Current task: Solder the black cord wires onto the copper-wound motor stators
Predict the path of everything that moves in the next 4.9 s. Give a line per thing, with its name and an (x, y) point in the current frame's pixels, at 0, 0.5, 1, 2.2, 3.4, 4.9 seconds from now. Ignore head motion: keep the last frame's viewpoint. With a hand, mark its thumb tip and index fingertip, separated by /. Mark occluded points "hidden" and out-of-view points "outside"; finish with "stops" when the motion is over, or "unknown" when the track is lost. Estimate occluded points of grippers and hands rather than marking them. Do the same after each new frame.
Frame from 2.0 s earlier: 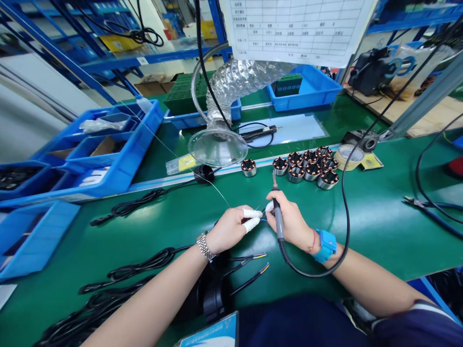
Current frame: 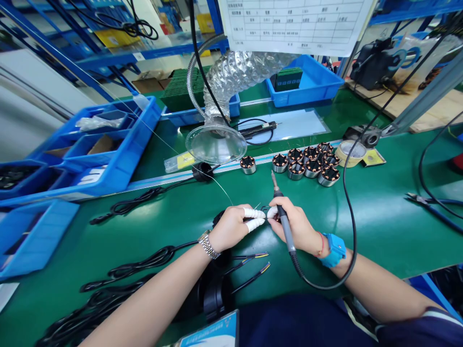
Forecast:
soldering iron: (284, 221) (286, 219) (295, 225) (343, 181) (287, 230) (288, 229)
copper-wound motor stator: hidden (276, 213) (279, 214) (249, 180) stops
copper-wound motor stator: hidden hidden hidden (325, 176) (277, 228) (277, 223)
black cord with round housing: (166, 252) (167, 252) (171, 250) (153, 208) (148, 210) (148, 210)
left hand: (263, 221)/(268, 217) (245, 214)/(254, 209) (157, 259)/(162, 248) (114, 211)/(123, 191) (267, 215)/(258, 222) (269, 233)/(267, 237)
right hand: (273, 220)/(269, 208) (277, 219)/(273, 205) (288, 226)/(278, 216) (332, 182)/(338, 165) (280, 237)/(274, 219) (277, 234)/(275, 215)

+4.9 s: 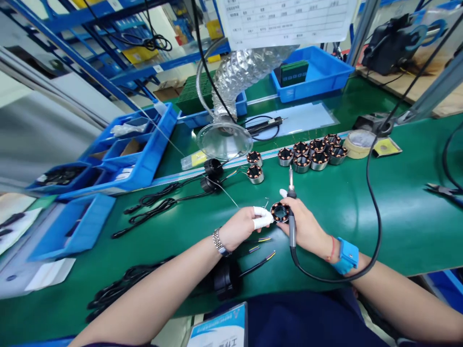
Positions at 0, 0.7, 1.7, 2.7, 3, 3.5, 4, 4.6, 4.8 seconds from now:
soldering iron: (292, 218) (289, 214) (281, 223) (280, 222) (272, 235) (267, 222) (273, 214) (291, 213) (293, 216)
copper-wound motor stator: (280, 212) (266, 212) (263, 213) (263, 215) (258, 221) hidden hidden (276, 215) (270, 222)
black cord with round housing: hidden (148, 265) (164, 258) (168, 257) stops
left hand: (272, 220)/(270, 225) (233, 221)/(234, 218) (251, 226)/(254, 228) (250, 222)/(251, 229) (248, 217)/(248, 226) (249, 219)/(253, 224) (248, 217)/(251, 223) (248, 208)/(249, 216) (252, 210)/(251, 218)
right hand: (281, 223)/(278, 205) (273, 216)/(272, 199) (260, 226)/(262, 209) (261, 223)/(261, 209) (259, 228)/(252, 219) (253, 220)/(249, 210) (255, 215)/(254, 201) (280, 226)/(275, 205) (281, 221)/(276, 208)

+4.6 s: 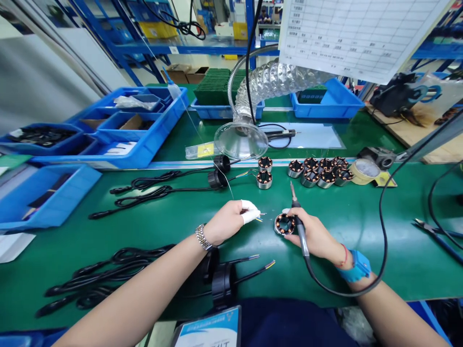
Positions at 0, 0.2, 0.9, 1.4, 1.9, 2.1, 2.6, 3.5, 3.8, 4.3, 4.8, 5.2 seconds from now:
soldering iron: (300, 226) (306, 229) (288, 225) (287, 222) (320, 227) (334, 226) (332, 224) (330, 222) (332, 221) (333, 222) (319, 229) (285, 237)
black cord with round housing: (159, 251) (163, 250) (172, 247) (172, 247) (171, 247) (173, 247) (173, 247) (173, 246) (174, 245) (174, 246) (173, 246) (163, 250)
left hand: (261, 213)/(259, 221) (264, 217)/(261, 224) (267, 221)/(263, 226) (264, 215)/(259, 222) (265, 217)/(262, 224) (264, 217)/(261, 225) (264, 217)/(260, 225) (265, 217)/(261, 225) (265, 218)/(261, 225) (265, 218)/(261, 225) (266, 217)/(261, 224) (265, 222)/(262, 230)
right hand: (287, 237)/(285, 215) (293, 232)/(290, 219) (274, 221)/(270, 210) (275, 219)/(270, 208) (295, 220)/(290, 206) (307, 221)/(300, 215) (303, 222)/(298, 220) (301, 220)/(296, 219) (303, 218)/(299, 218) (303, 219)/(301, 210) (295, 221)/(292, 212) (273, 228)/(264, 221)

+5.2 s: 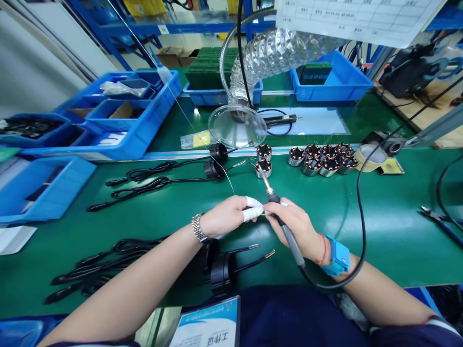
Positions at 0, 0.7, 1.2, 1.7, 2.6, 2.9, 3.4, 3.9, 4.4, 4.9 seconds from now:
soldering iron: (284, 227) (292, 218) (291, 224) (287, 222) (286, 217) (328, 231) (335, 228) stops
right hand: (272, 219)/(262, 211) (269, 219)/(273, 199) (269, 221)/(271, 202) (270, 219)/(265, 206) (273, 219)/(271, 200) (302, 228)/(295, 210) (305, 225)/(296, 219) stops

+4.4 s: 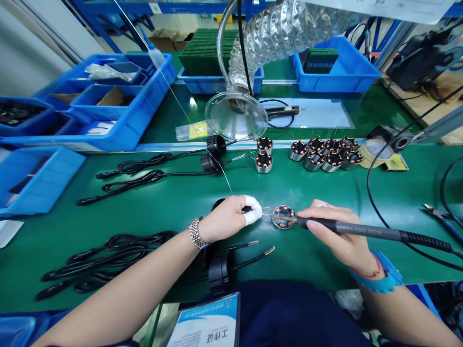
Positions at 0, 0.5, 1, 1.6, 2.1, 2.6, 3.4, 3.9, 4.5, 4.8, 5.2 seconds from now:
soldering iron: (341, 227) (340, 228) (340, 228) (339, 229) (339, 229) (350, 227) (340, 226) (329, 229) (285, 229) (294, 225) (296, 225)
black cord with round housing: (156, 237) (156, 237) (157, 236) (158, 235) (158, 236) (157, 236) (157, 236) (157, 236) (135, 242) (147, 242) (149, 241)
left hand: (261, 216)/(261, 219) (261, 216)/(261, 219) (263, 214)/(261, 218) (262, 215)/(261, 219) (262, 215)/(261, 219) (262, 216)/(261, 220) (263, 216)/(261, 220) (264, 216)/(261, 220) (258, 217)/(261, 224) (248, 209)/(250, 213) (263, 223)/(265, 224)
right hand: (309, 225)/(299, 218) (308, 227)/(299, 218) (308, 225)/(299, 215) (308, 227)/(298, 218) (307, 227)/(298, 218) (316, 224)/(306, 214) (314, 220)/(311, 202) (302, 220)/(300, 211) (274, 222)/(263, 212) (274, 224)/(273, 205) (272, 225)/(274, 204)

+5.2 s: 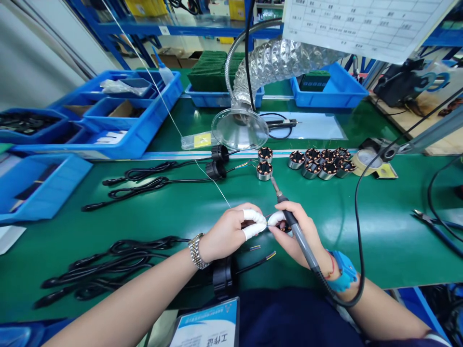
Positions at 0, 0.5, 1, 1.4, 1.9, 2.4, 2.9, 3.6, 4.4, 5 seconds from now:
soldering iron: (296, 227) (308, 225) (291, 224) (294, 223) (306, 228) (342, 236) (337, 234) (338, 235) (335, 245) (336, 244)
left hand: (266, 226)/(268, 228) (267, 229)/(267, 233) (265, 219)/(265, 226) stops
right hand: (274, 228)/(276, 208) (284, 228)/(288, 211) (279, 221)/(273, 209) (276, 223)/(275, 203) (288, 222)/(284, 210) (312, 233)/(304, 224) (309, 231)/(300, 222) (310, 233)/(300, 223) (308, 237)/(298, 227) (309, 237)/(300, 227)

